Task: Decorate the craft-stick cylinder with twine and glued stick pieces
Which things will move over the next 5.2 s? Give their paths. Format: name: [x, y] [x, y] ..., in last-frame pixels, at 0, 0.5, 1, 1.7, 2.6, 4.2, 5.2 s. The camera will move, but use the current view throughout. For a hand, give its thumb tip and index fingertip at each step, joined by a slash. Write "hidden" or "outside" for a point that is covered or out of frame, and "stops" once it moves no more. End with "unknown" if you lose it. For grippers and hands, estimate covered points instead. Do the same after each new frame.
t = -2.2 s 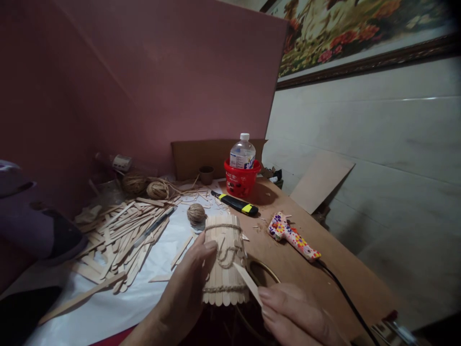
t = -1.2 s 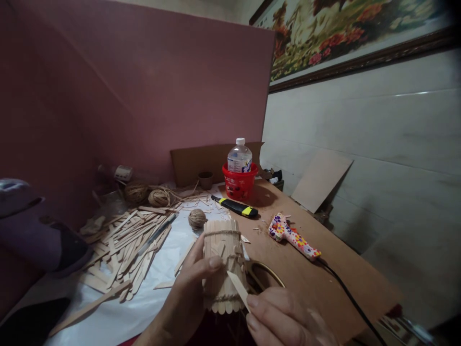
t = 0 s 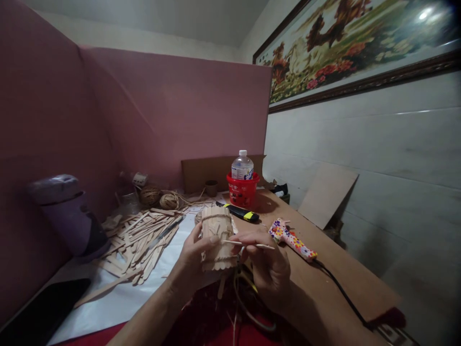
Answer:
craft-stick cylinder with twine: [218, 238] [219, 240] [219, 240] [217, 236] hidden [222, 246] [223, 249]
floral hot glue gun: [290, 239] [290, 239] [290, 239] [290, 239] [284, 233] [275, 261] [266, 255]
pointed wooden craft stick: [249, 244] [247, 241] [255, 233] [251, 265] [248, 277] stops
right hand: [249, 246]/[238, 243] [246, 244]/[236, 242] [259, 234]/[250, 231] [265, 275]/[247, 272] [280, 234]/[276, 226] [271, 275]/[283, 327] [261, 269]/[275, 314]

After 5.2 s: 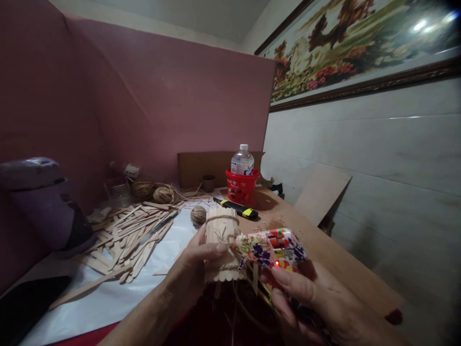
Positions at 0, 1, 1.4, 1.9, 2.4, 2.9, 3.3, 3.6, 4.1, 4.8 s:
floral hot glue gun: [276, 251] [280, 250] [309, 235] [284, 237] [296, 238] stops
pointed wooden craft stick: [255, 278] [255, 278] [255, 278] [255, 278] [253, 271] [271, 237] hidden hidden [282, 246] [282, 243]
left hand: [228, 247]/[232, 222] [231, 248]/[233, 223] [229, 249]/[231, 225] [229, 247]/[231, 221] [228, 245]/[232, 224] [229, 238]/[232, 220] [232, 248]/[233, 221] [232, 248]/[233, 222] [235, 251]/[238, 226] [238, 252]/[238, 223]
right hand: [266, 267]/[282, 317] [272, 259]/[277, 303] [298, 245]/[299, 289] [292, 242]/[285, 234] [256, 266]/[251, 268] [269, 259]/[259, 249] unknown

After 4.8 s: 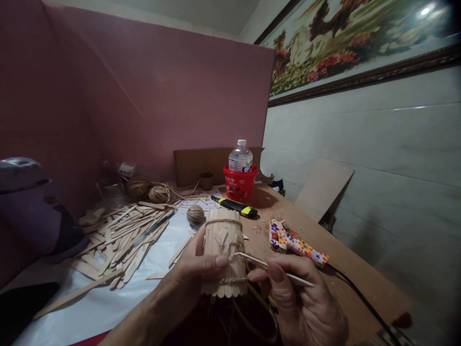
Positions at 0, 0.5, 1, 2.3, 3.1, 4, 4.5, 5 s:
craft-stick cylinder with twine: [224, 253] [224, 253] [224, 255] [225, 257] [226, 257] [231, 260] [231, 260] [226, 250]
pointed wooden craft stick: [272, 268] [272, 267] [271, 266] [265, 254] [264, 254] [269, 253] [271, 251] [282, 236]
left hand: [231, 257]/[234, 224] [230, 257]/[233, 225] [233, 261]/[232, 226] [232, 264]/[235, 227] [233, 264]/[237, 227] [239, 278]/[239, 225] [237, 277]/[241, 230] [229, 259]/[232, 222]
right hand: [271, 265]/[264, 268] [272, 261]/[265, 268] [271, 263]/[264, 268] [272, 244]/[270, 253] [270, 242]/[267, 251] [274, 242]/[273, 249] [277, 240]/[277, 247] [282, 234]/[279, 241]

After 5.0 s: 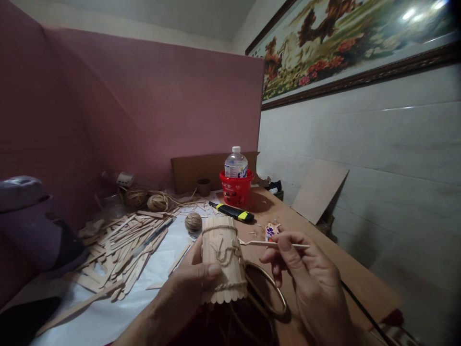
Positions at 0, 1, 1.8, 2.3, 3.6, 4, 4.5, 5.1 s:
floral hot glue gun: [274, 233] [285, 244] [278, 256] hidden [270, 259] [270, 259] [265, 256] [265, 257]
pointed wooden craft stick: [272, 244] [242, 261] stops
left hand: [224, 268]/[228, 230] [214, 262]/[221, 232] [212, 259]/[220, 232] [214, 259]/[220, 229] [214, 255]/[222, 226] stops
right hand: [274, 241]/[272, 248] [288, 248]/[280, 234] [269, 279]/[263, 263] unknown

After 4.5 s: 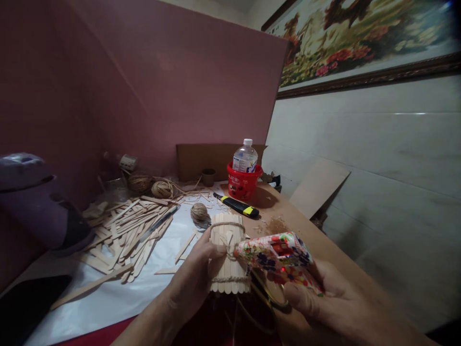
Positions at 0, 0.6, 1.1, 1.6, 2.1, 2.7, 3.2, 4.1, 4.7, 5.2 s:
craft-stick cylinder with twine: [229, 253] [230, 254] [230, 255] [229, 253] [227, 250] [219, 241] [213, 236] [224, 247] stops
floral hot glue gun: [281, 257] [281, 257] [282, 258] [281, 258] [315, 222] [276, 228] [289, 236] stops
pointed wooden craft stick: [254, 257] [254, 257] [254, 257] [254, 257] [254, 257] [254, 257] [243, 244] [243, 244] [241, 244] [238, 245]
left hand: [225, 248]/[231, 221] [227, 250]/[232, 222] [226, 249]/[230, 221] [228, 247]/[231, 222] [226, 245]/[233, 224] [218, 236]/[217, 237] [213, 233]/[216, 222] [222, 240]/[231, 222] stops
right hand: [280, 278]/[262, 261] [281, 281]/[264, 266] [283, 284]/[265, 271] [280, 279]/[265, 289] [301, 240]/[304, 263] [277, 234]/[269, 232] [252, 237]/[246, 237] [249, 251]/[238, 249] stops

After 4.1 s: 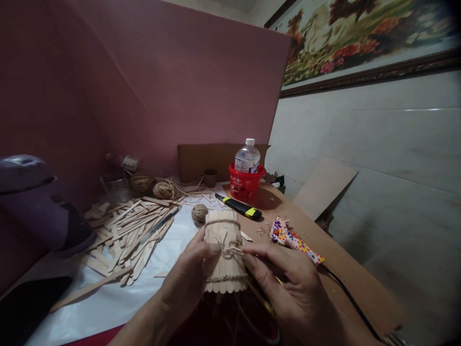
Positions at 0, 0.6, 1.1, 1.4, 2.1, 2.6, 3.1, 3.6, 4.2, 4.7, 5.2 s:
left hand: [222, 244]/[231, 225] [222, 244]/[231, 227] [222, 244]/[234, 228] [223, 246]/[232, 224] [224, 245]/[234, 226] [227, 248]/[231, 220] [234, 253]/[229, 220] [234, 250]/[230, 222] [236, 251]/[228, 220] [232, 248]/[227, 221] [232, 251]/[229, 221]
right hand: [250, 257]/[239, 254] [251, 259]/[240, 254] [249, 260]/[238, 255] [249, 261]/[239, 258] [253, 256]/[242, 251] [257, 262]/[247, 258] [258, 264]/[247, 256] [257, 265]/[245, 257] [252, 275]/[241, 254] [255, 269]/[246, 254] [254, 266]/[244, 253]

